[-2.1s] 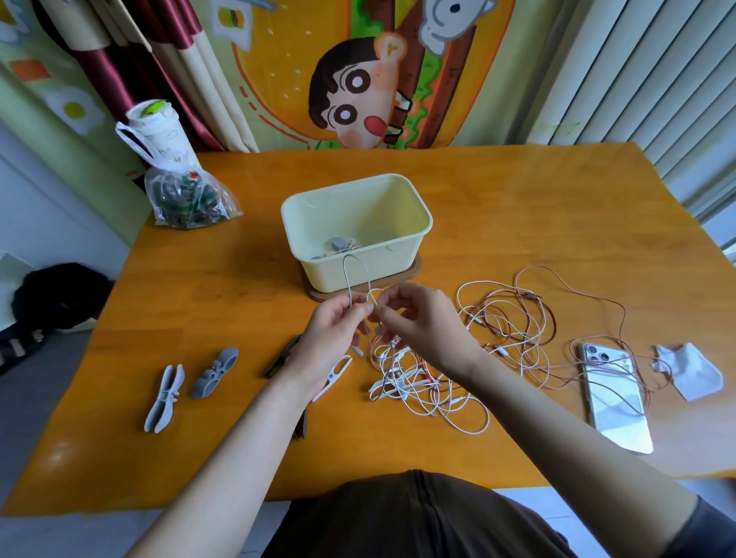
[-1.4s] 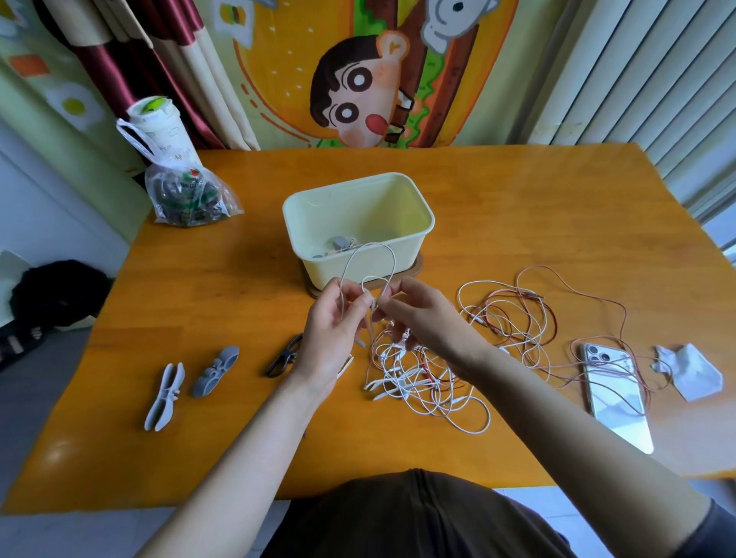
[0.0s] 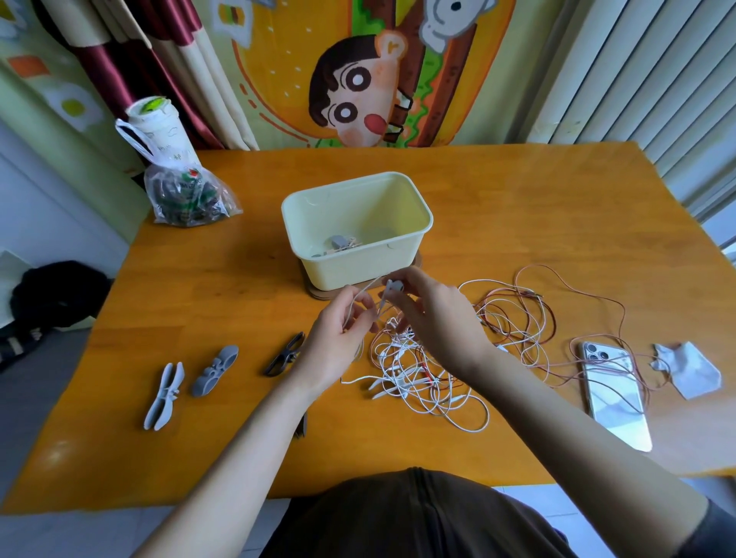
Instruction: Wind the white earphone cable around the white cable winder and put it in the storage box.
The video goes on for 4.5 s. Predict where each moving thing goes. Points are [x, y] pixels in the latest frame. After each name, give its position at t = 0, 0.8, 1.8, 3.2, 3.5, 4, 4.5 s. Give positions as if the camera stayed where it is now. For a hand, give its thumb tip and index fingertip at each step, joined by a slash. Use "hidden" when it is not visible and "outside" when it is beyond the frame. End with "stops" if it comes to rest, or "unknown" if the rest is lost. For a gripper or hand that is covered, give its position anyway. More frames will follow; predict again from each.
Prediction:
white earphone cable: [374, 301] [380, 301] [373, 300] [398, 308] [374, 301] [388, 323] [346, 305]
left hand: [375, 305]/[378, 309] [368, 306]/[370, 312] [358, 330]/[349, 311] [392, 313]/[397, 332] [370, 296]/[381, 299] [391, 309]/[399, 317] [277, 248]/[301, 252]
right hand: [386, 287]/[383, 282] [393, 300]/[397, 299] [386, 295]/[387, 310] [413, 284]/[409, 266] [380, 328]/[376, 321] [392, 305]/[389, 317] [451, 310]/[451, 327]

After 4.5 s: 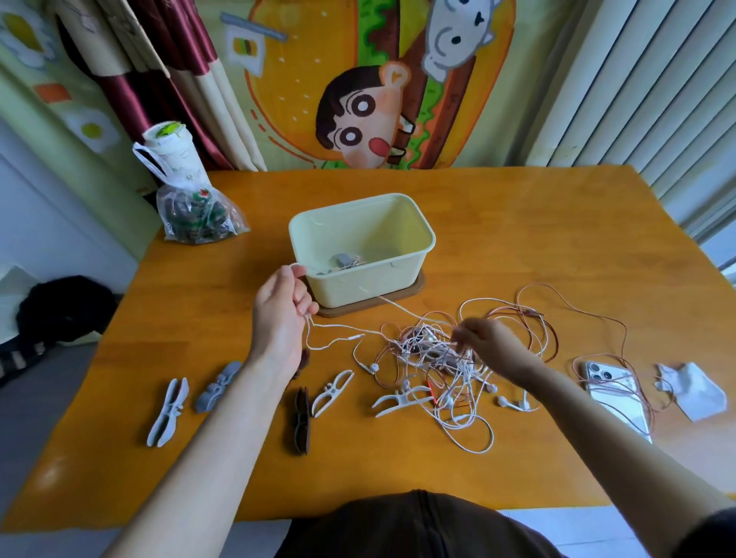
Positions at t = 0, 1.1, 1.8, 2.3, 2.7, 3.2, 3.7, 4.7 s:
white earphone cable: [351, 322] [354, 325] [379, 292] [361, 303] [381, 295] [388, 322] [335, 316] [390, 325]
left hand: [285, 267]/[308, 271] [350, 315]/[355, 316] [400, 306]/[389, 258] [336, 265]/[335, 282] [356, 296]/[352, 306] [402, 296]/[409, 306] [312, 247]/[329, 255] [384, 303]/[386, 287]
right hand: [454, 329]/[454, 345] [424, 326]/[426, 340] [398, 282]/[396, 286] [435, 310]/[434, 325] [461, 214]/[454, 224] [398, 281]/[399, 299] [445, 315]/[441, 331] [413, 294]/[409, 310]

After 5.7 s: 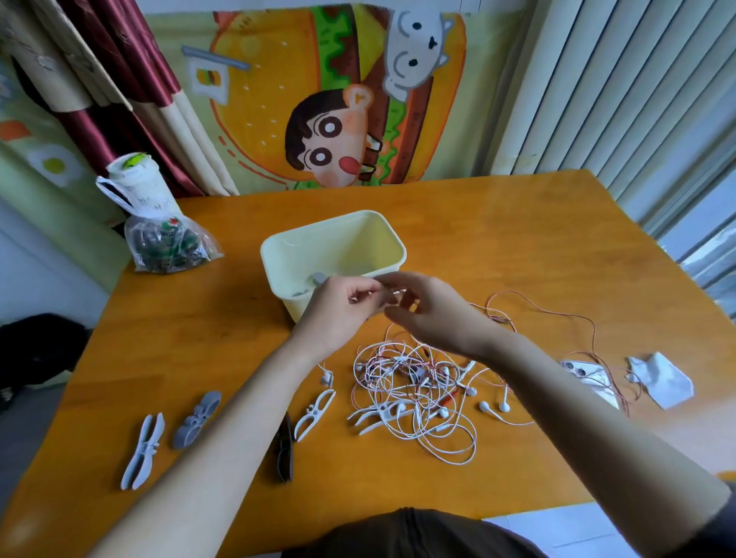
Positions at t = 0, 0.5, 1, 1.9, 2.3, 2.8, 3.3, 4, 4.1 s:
white earphone cable: [385, 328] [383, 320] [387, 331] [369, 369] [371, 380] [381, 385] [377, 386] stops
white cable winder: [314, 414] [314, 414] [314, 414] [314, 414] [314, 414] [318, 421] [337, 358] stops
left hand: [390, 290]/[402, 293] [349, 333]/[359, 357] [333, 343]/[342, 365] [353, 349]/[353, 352] [312, 405]/[305, 390] [316, 421]/[310, 407] [355, 364]/[346, 361] [349, 343]/[350, 351] [354, 342]/[356, 350]
right hand: [389, 305]/[369, 280] [427, 278]/[420, 290] [488, 220]/[487, 207] [357, 349]/[360, 357] [361, 363]/[366, 373] [381, 407]/[392, 416] [353, 339]/[352, 350] [360, 336]/[358, 350] [362, 332]/[357, 346]

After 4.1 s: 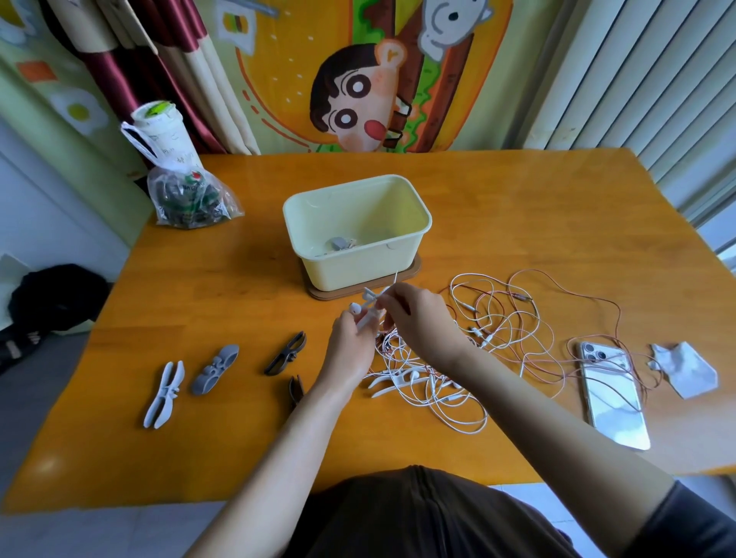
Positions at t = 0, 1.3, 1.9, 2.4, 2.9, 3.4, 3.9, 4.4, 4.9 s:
white earphone cable: [393, 345] [390, 346] [388, 346] [387, 344] [391, 347] [392, 334] [395, 324] [400, 327] [395, 323]
white cable winder: [369, 308] [367, 297] [366, 293] [362, 295] [365, 308] [377, 297] [369, 299] [378, 324] [381, 305]
left hand: [376, 304]/[377, 312] [381, 303]/[391, 297] [363, 288]/[376, 291] [355, 285]/[371, 289] [356, 295]/[368, 283] [378, 297]/[389, 282] [367, 303]/[371, 290] [373, 320]/[382, 310] [377, 303]/[382, 285]
right hand: [385, 293]/[379, 307] [381, 293]/[385, 314] [373, 294]/[378, 318] [376, 294]/[371, 310] [367, 301]/[372, 310] [376, 291]/[385, 307] [390, 282]/[393, 283] [398, 282]/[396, 282] [397, 279]/[394, 293]

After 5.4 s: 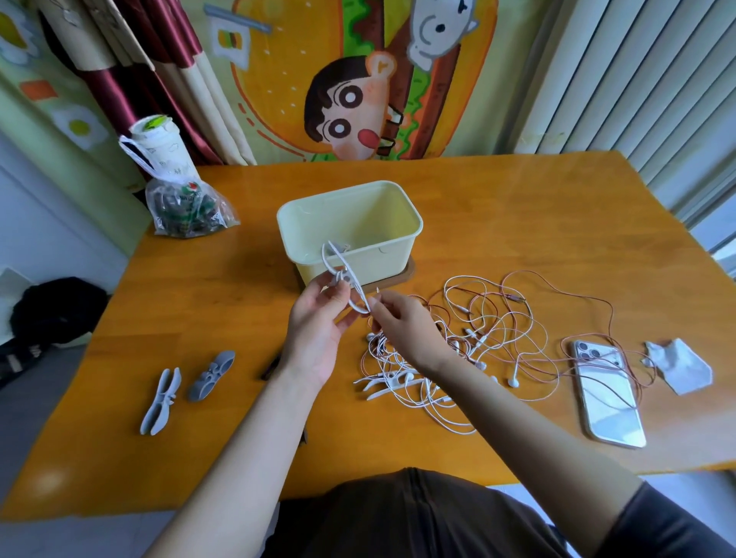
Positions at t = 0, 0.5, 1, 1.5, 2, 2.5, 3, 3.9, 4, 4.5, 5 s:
white earphone cable: [368, 301] [361, 311] [380, 329] [396, 333] [398, 325] [373, 301] [367, 313] [386, 328] [387, 326] [390, 331] [375, 303]
white cable winder: [345, 277] [340, 285] [357, 312] [375, 330] [384, 318] [340, 272] [342, 284] [371, 320] [371, 322] [372, 331] [354, 286]
left hand: [348, 282]/[352, 269] [343, 293]/[341, 284] [359, 317]/[358, 301] [378, 336]/[382, 319] [381, 329]/[387, 309] [340, 277]/[343, 257] [340, 288]/[345, 278] [370, 326]/[375, 313] [370, 327]/[375, 313] [370, 332]/[380, 319] [350, 289]/[358, 280]
right hand: [369, 297]/[372, 323] [369, 313]/[358, 334] [375, 309]/[372, 319] [391, 316]/[395, 307] [398, 291]/[405, 296] [379, 304]/[376, 322] [382, 308]/[381, 324] [388, 292]/[392, 296] [390, 290]/[393, 296] [390, 294]/[395, 310] [383, 307]/[379, 313]

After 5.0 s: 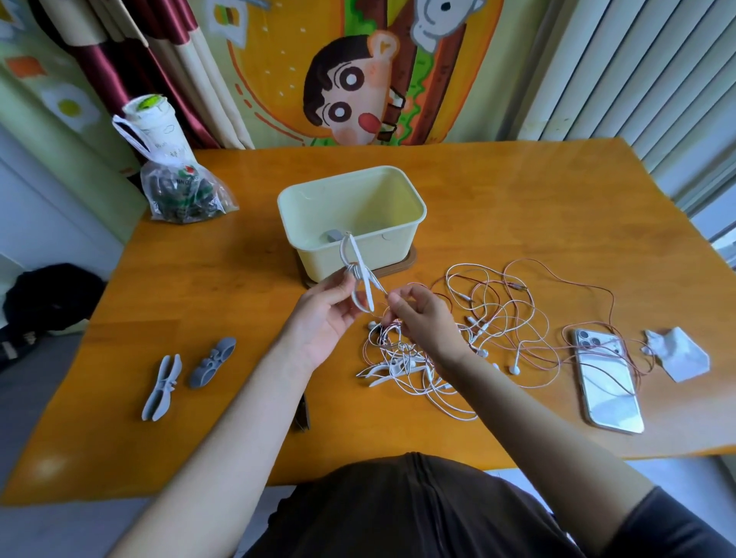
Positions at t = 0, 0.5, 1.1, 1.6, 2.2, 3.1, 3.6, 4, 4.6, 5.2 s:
white earphone cable: [379, 290] [366, 293] [365, 306] [372, 320] [392, 328] [378, 300] [364, 295] [362, 296] [383, 317] [383, 315]
white cable winder: [359, 273] [351, 272] [357, 279] [365, 304] [377, 337] [364, 291] [352, 281] [353, 277] [373, 309] [372, 318]
left hand: [354, 276]/[363, 267] [351, 272]/[357, 266] [357, 282]/[358, 273] [366, 301]/[366, 296] [379, 337]/[387, 325] [362, 295]/[374, 283] [353, 286]/[358, 276] [351, 281]/[354, 270] [371, 315]/[380, 295] [372, 317]/[385, 298]
right hand: [388, 293]/[384, 299] [373, 305]/[360, 320] [374, 316]/[367, 332] [376, 317]/[373, 328] [397, 306]/[400, 304] [384, 301]/[384, 325] [374, 317]/[370, 337] [364, 325]/[365, 344] [389, 295]/[389, 298] [401, 296]/[401, 296]

